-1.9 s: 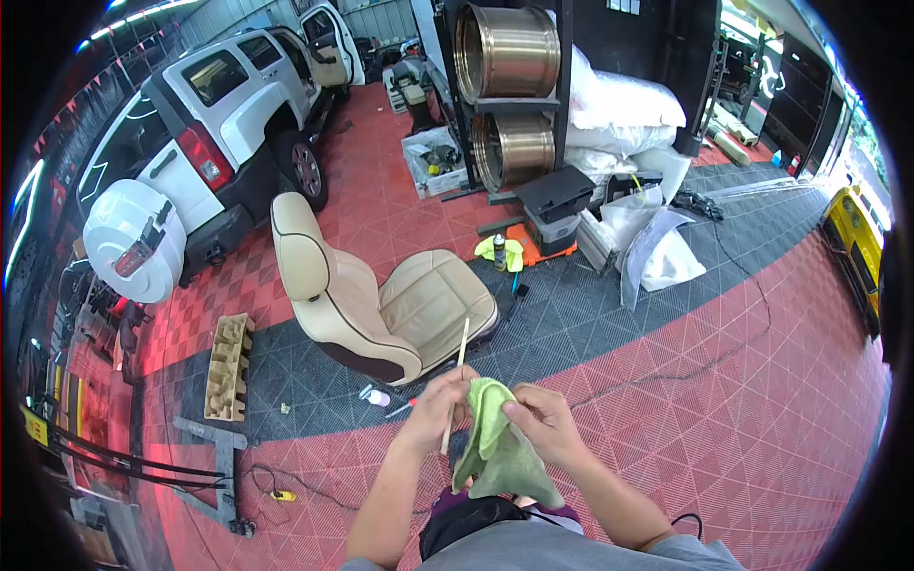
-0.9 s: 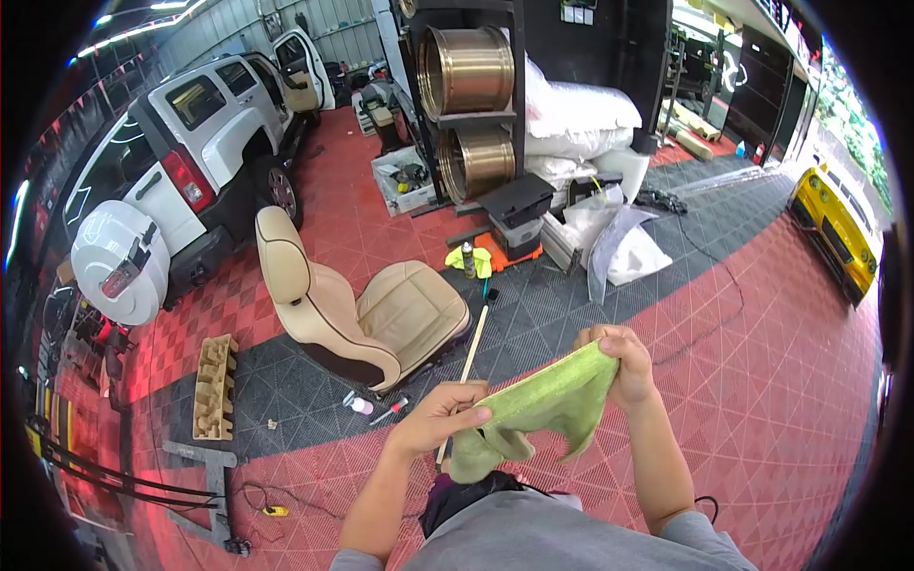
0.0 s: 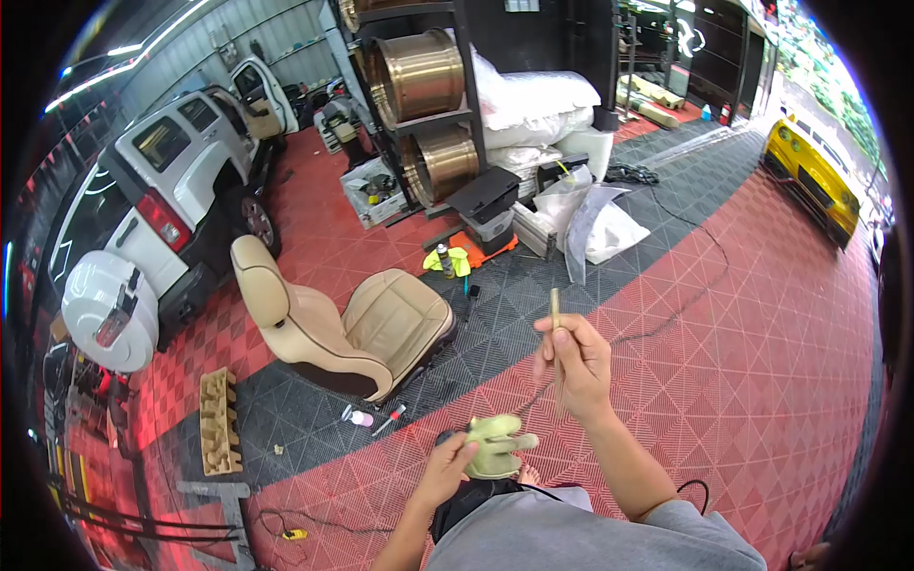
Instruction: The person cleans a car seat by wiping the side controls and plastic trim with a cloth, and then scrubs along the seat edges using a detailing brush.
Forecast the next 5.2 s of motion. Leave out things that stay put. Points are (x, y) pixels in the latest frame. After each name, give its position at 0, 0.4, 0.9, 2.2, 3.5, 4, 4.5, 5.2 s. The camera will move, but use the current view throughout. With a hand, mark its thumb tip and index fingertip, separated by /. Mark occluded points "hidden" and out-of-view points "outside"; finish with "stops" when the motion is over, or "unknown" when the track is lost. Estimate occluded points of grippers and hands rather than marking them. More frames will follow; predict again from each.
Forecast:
green microfiber cloth: (496, 445) (470, 429) (471, 396) (421, 366) (463, 303) (455, 324) (480, 359) (430, 384)
thin wooden stick: (556, 325) (541, 361) (548, 390) hidden hidden hidden hidden hidden
left hand: (476, 444)/(482, 442) (452, 403)/(456, 385) (442, 398)/(450, 362) (417, 383)/(419, 373) (443, 344)/(446, 343) (401, 372)/(395, 366) (386, 369)/(385, 364) (408, 400)/(406, 393)
right hand: (551, 337)/(532, 331) (538, 366)/(528, 351) (523, 395)/(511, 385) (431, 395)/(423, 381) (466, 281)/(467, 276) (458, 292)/(456, 290) (456, 335)/(455, 325) (430, 376)/(427, 372)

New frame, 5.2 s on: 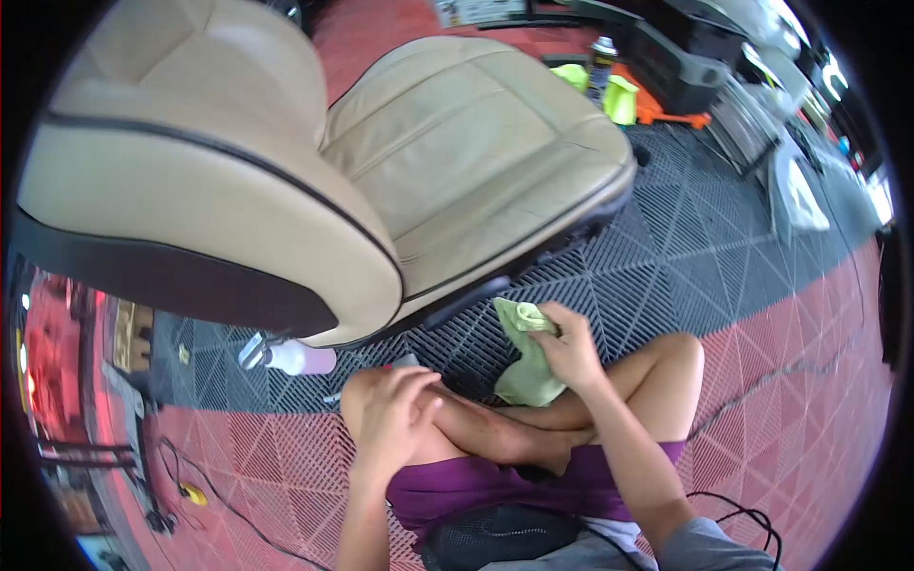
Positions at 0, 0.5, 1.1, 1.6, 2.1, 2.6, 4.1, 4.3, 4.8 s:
green microfiber cloth: (526, 357) (481, 341) (445, 314) (429, 316) (440, 317) (467, 327) (531, 314) (527, 309) (515, 314)
thin wooden stick: hidden (542, 318) (525, 302) hidden hidden hidden hidden hidden hidden
left hand: (433, 398)/(433, 371) (476, 348)/(455, 323) (472, 326)/(470, 312) (446, 314)/(457, 301) (464, 341)/(469, 335) (495, 350)/(495, 346) (511, 348)/(513, 343) (517, 352)/(520, 346) (520, 358)/(523, 348)
right hand: (532, 328)/(525, 313) (462, 332)/(464, 321) (464, 324)/(461, 309) (466, 324)/(450, 297) (465, 328)/(465, 306) (505, 301)/(502, 287) (559, 307)/(556, 294) (526, 311)/(524, 297) (472, 329)/(465, 319)

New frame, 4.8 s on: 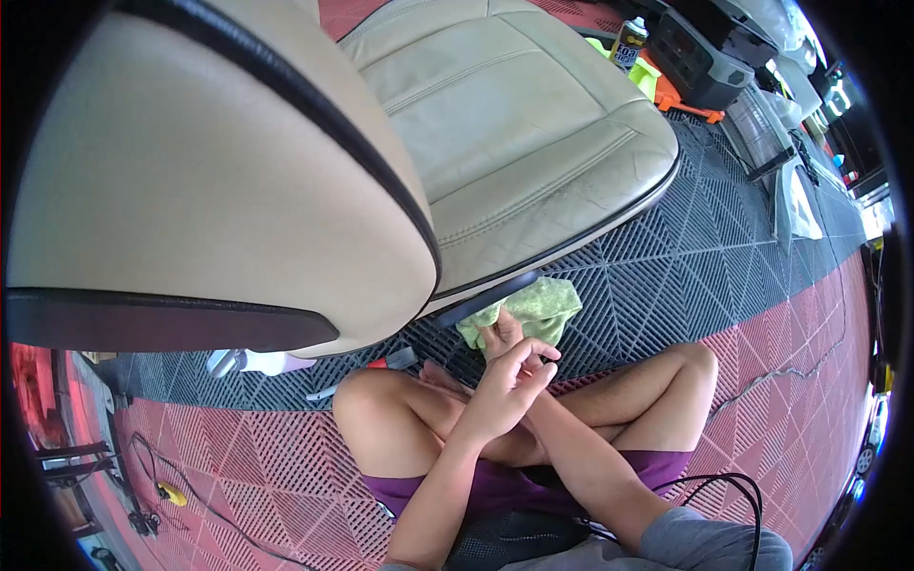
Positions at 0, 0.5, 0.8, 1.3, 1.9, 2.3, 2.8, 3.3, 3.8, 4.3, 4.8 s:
green microfiber cloth: (531, 307) (521, 312) (514, 326) (489, 320) (496, 338) (482, 331) (497, 329) (501, 325) (533, 334) (540, 316) (527, 324)
thin wooden stick: hidden hidden (607, 336) hidden hidden hidden hidden hidden hidden (667, 275) (650, 286)
left hand: (555, 369)/(557, 356) (566, 370)/(566, 358) (516, 354)/(512, 355) (475, 345)/(477, 326) (516, 390)/(507, 391) (522, 396)/(516, 386) (523, 393)/(515, 376) (523, 388)/(515, 371) (516, 391)/(506, 374) (522, 394)/(513, 375) (527, 394)/(517, 375)
right hand: (481, 321)/(474, 310) (512, 324)/(497, 312) (543, 332)/(529, 314) (453, 345)/(451, 324) (525, 344)/(507, 328) (477, 319)/(467, 303) (498, 317)/(490, 296) (509, 321)/(502, 297) (588, 336)/(571, 313) (593, 273)/(583, 263) (570, 286)/(556, 278)

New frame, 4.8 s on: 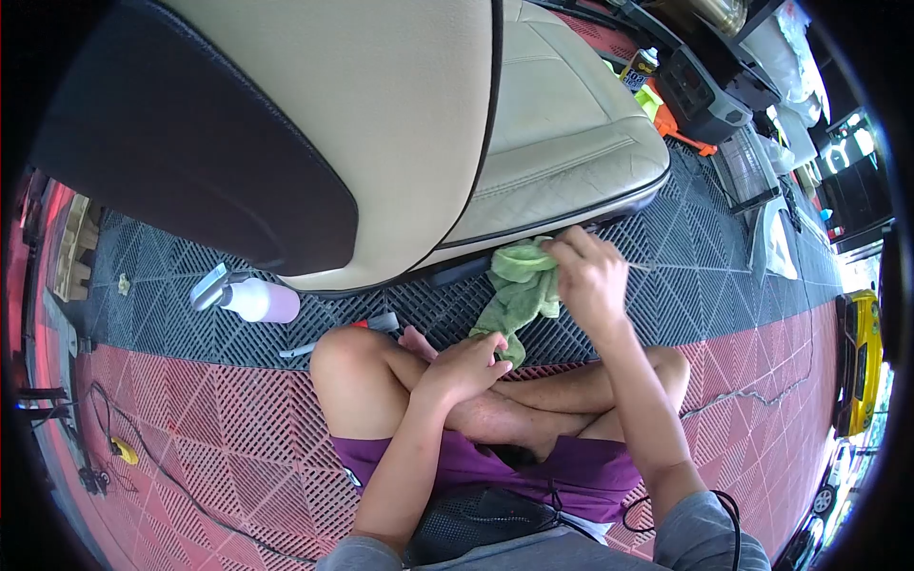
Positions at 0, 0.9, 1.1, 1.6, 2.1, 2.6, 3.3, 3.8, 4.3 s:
green microfiber cloth: (520, 290) (511, 295) (535, 313) (605, 354) (544, 322) (547, 325) (564, 344) (559, 360) (551, 375)
thin wooden stick: (636, 267) (613, 290) hidden hidden hidden hidden hidden hidden hidden
left hand: (507, 365)/(497, 348) (506, 360)/(498, 338) (510, 349)/(502, 305) (550, 406)/(537, 403) (560, 383)/(565, 361) (564, 382)/(568, 364) (542, 336)/(540, 322) (545, 348)/(542, 340) (547, 351)/(535, 348)
right hand: (563, 260)/(551, 249) (566, 285)/(553, 266) (577, 334)/(574, 317) (649, 318)/(646, 303) (562, 271)/(556, 263) (562, 273)/(562, 268) (577, 326)/(572, 313) (582, 364)/(592, 321) (553, 363)/(555, 344)

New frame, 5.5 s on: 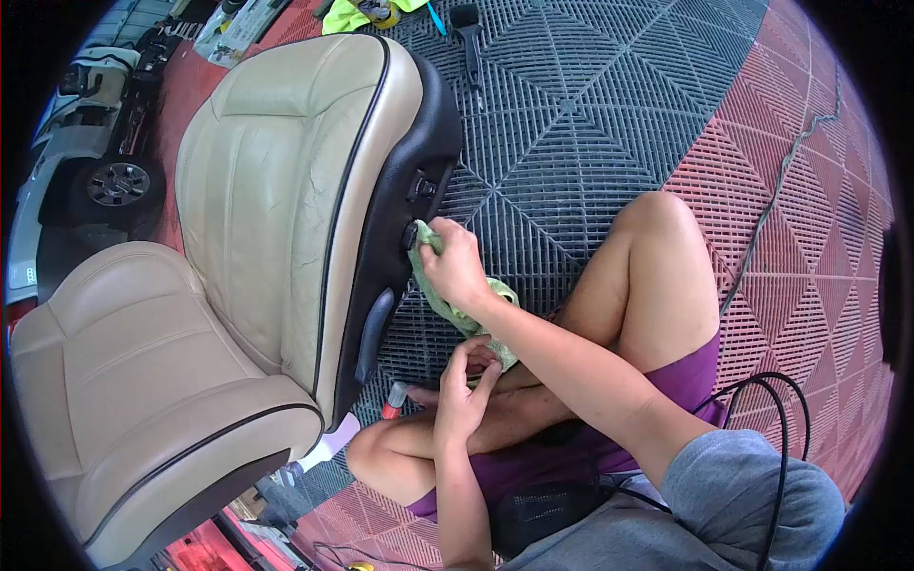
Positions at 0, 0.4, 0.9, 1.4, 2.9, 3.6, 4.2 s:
left hand: (496, 365)/(487, 339) (498, 370)/(480, 333) (490, 371)/(475, 336) (493, 373)/(486, 342) (506, 380)/(503, 353) (513, 382)/(506, 344) (512, 385)/(505, 351)
right hand: (425, 245)/(427, 236) (411, 254)/(409, 254) (419, 258)/(416, 262) (417, 232)/(420, 234) (420, 231)/(422, 231) (421, 221)/(426, 227) (430, 231)/(431, 219)

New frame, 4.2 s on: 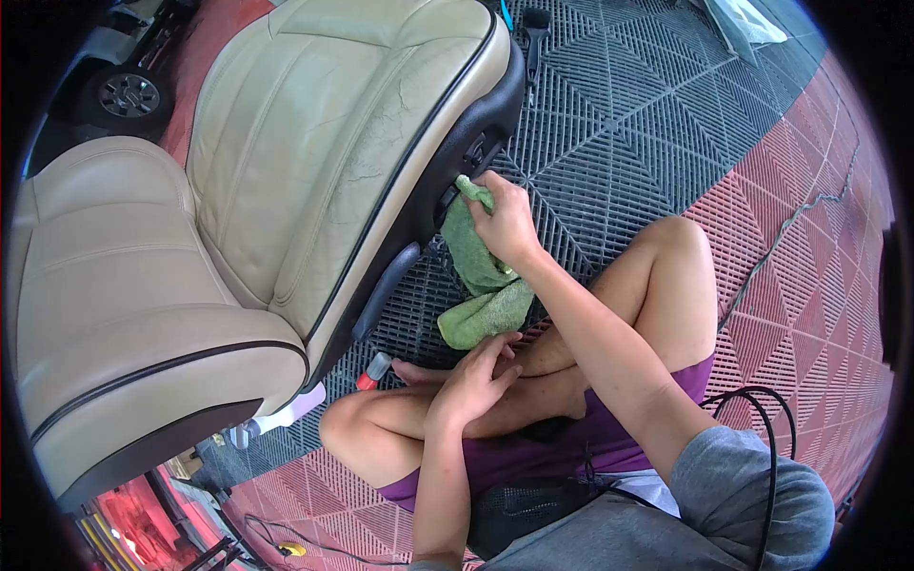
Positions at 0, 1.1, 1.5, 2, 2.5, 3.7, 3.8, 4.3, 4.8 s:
green microfiber cloth: (481, 268) (474, 263) (474, 273) (483, 254) (487, 245) (507, 241) (507, 242) (514, 242) (503, 249)
thin wooden stick: hidden hidden hidden (537, 277) hidden (589, 205) (591, 201) (590, 222) (588, 243)
right hand: (471, 197)/(473, 187) (460, 193)/(465, 195) (470, 215)/(482, 204) (481, 182)/(477, 176) (490, 170)/(492, 161) (509, 160)/(501, 137) (506, 158)/(497, 138) (518, 158)/(509, 141) (499, 175)/(493, 154)

